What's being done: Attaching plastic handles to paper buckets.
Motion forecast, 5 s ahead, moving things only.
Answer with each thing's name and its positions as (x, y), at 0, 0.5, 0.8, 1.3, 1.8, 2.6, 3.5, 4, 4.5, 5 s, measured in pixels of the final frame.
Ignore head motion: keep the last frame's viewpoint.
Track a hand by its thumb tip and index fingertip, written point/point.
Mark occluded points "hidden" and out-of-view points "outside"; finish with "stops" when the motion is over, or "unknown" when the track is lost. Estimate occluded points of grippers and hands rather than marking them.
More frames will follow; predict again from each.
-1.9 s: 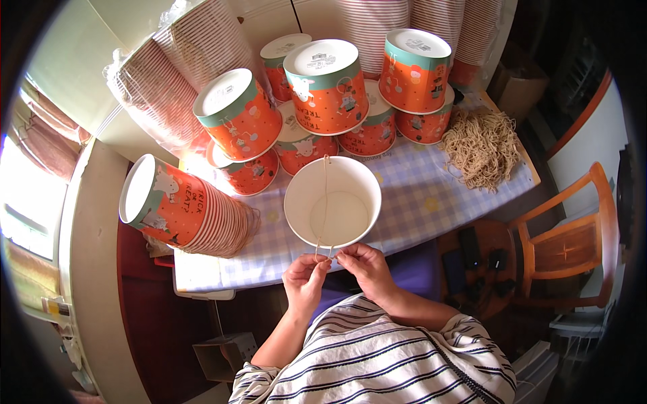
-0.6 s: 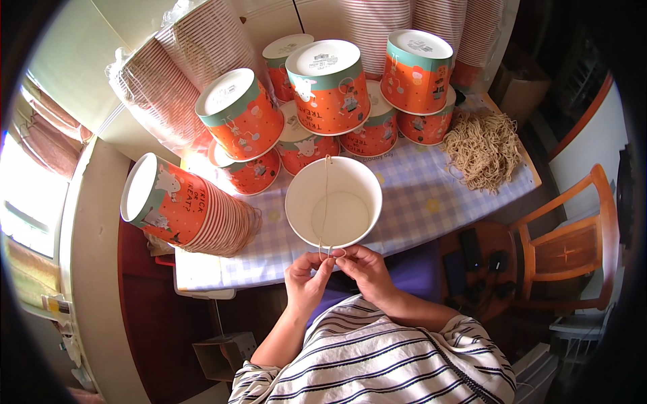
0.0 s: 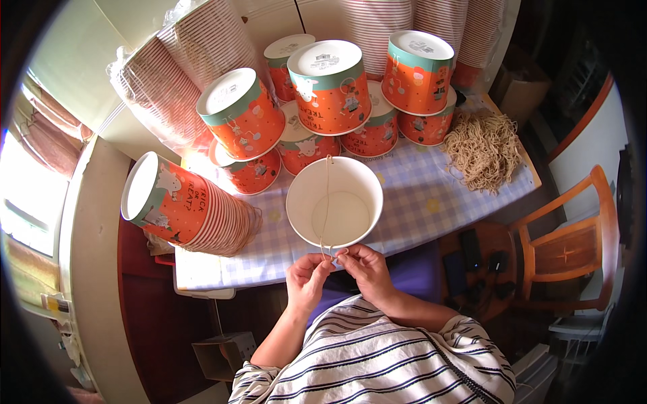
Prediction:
left hand: (326, 261)/(330, 259) (327, 261)/(327, 261) (326, 262)/(326, 263) (330, 266)/(328, 268) (331, 269)/(326, 268) (330, 284)/(326, 282) (334, 269)/(331, 259) (331, 268)/(330, 264) (335, 271)/(335, 269) (338, 275)/(337, 273)

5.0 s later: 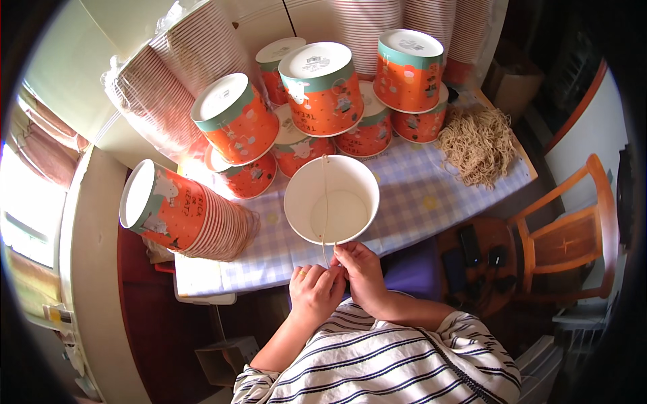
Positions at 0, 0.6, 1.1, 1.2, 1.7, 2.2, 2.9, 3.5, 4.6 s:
tan twine handle: (325, 228) (329, 209) (330, 203) (331, 203) (331, 202) (329, 202) (331, 210) (333, 228) (344, 240)
left hand: (337, 275)/(336, 273) (330, 250)/(328, 237) (329, 246)/(333, 238) (330, 247)/(334, 238) (337, 245)/(343, 228) (338, 248)/(342, 232) (325, 251)/(330, 225) (318, 245)/(326, 229) (334, 247)/(339, 234)
right hand: (339, 247)/(336, 251) (342, 244)/(337, 246) (339, 246)/(333, 244) (338, 246)/(334, 245) (337, 248)/(332, 245) (337, 247)/(333, 245) (352, 249)/(350, 246) (343, 212)/(335, 212) (344, 246)/(350, 238)

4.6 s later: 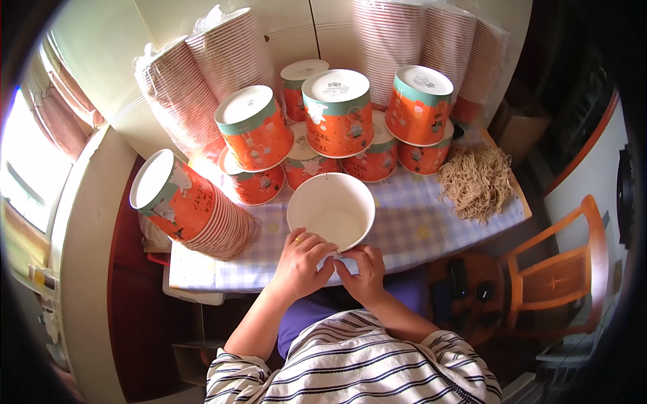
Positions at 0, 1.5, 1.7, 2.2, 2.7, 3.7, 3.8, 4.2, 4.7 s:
orange paper bucket with white interior: (331, 213) (330, 214) (331, 214) (331, 215) (330, 214) (333, 233) (332, 237) (314, 243) (312, 240)
tan twine handle: (339, 255) (335, 259) (337, 256) hidden hidden hidden hidden (359, 247) (345, 251)
left hand: (328, 260)/(335, 248) (327, 256)/(334, 249) (327, 257)/(334, 250) (333, 263)/(343, 247) (330, 258)/(340, 248) (286, 252)/(297, 248) (281, 249)/(293, 241) (345, 280)/(343, 255) (344, 272)/(344, 258)
right hand: (337, 261)/(344, 254) (336, 266)/(339, 263) (336, 263)/(340, 260) (336, 263)/(337, 258) (335, 262)/(336, 257) (381, 242)/(380, 238) (381, 240)/(381, 235) (357, 252)/(357, 243) (344, 256)/(345, 252)

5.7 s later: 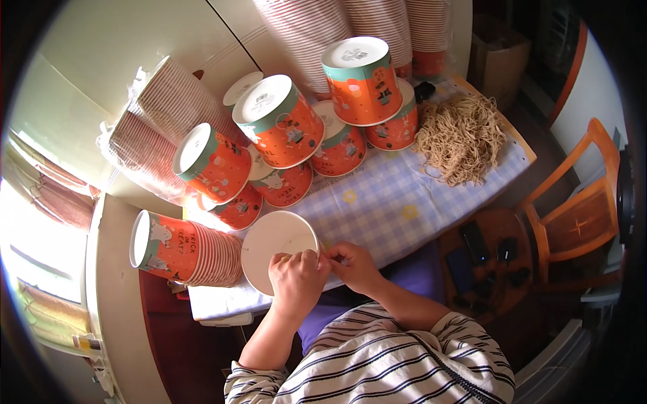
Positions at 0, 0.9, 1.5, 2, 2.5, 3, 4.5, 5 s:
orange paper bucket with white interior: (281, 251) (279, 245) (288, 249) (318, 238) (293, 224) stops
tan twine handle: (323, 255) (323, 254) (331, 241) (331, 245) (331, 249) (331, 254) (323, 254) (323, 254)
left hand: (321, 257)/(312, 267) (321, 259)/(313, 242) (300, 264)/(293, 236) (282, 268)/(284, 261) (303, 266)/(307, 257) (306, 267)/(315, 255) (318, 261)/(320, 253) (318, 260)/(319, 254)
right hand: (324, 262)/(324, 257) (325, 263)/(324, 257) (333, 243)/(333, 240) (362, 246)/(360, 234) (332, 254)/(335, 239) (336, 262)/(340, 261) (328, 257)/(333, 251) (329, 259)/(335, 253)

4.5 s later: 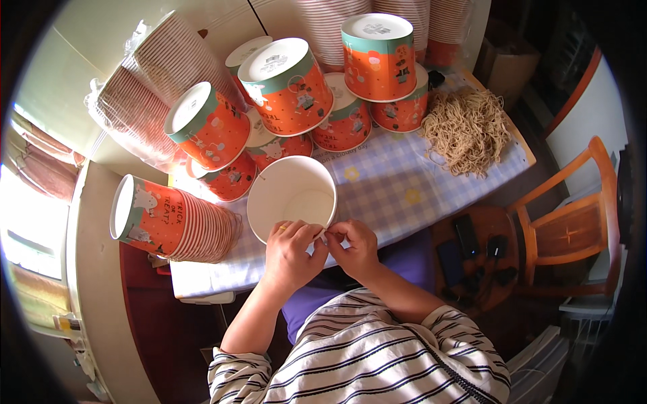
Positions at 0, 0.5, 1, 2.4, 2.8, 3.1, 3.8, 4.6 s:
orange paper bucket with white interior: (292, 202) (292, 202) (292, 202) (291, 200) (296, 208) (302, 211) (104, 191) (135, 219)
tan twine handle: (322, 232) (323, 232) (323, 231) (330, 232) (278, 232) (239, 230) (129, 221) (154, 239)
left hand: (317, 239)/(320, 231) (317, 238)/(319, 232) (321, 237)/(319, 232) (306, 247)/(311, 234) (285, 267)/(296, 262) (269, 274)/(275, 268) (287, 224)/(288, 216) (295, 223)/(293, 215)
right hand: (326, 236)/(333, 230) (328, 238)/(335, 232) (327, 235)/(332, 229) (339, 239)/(338, 227) (352, 201)/(349, 192) (353, 195)/(349, 196) (124, 152)/(113, 152) (140, 181)/(139, 185)

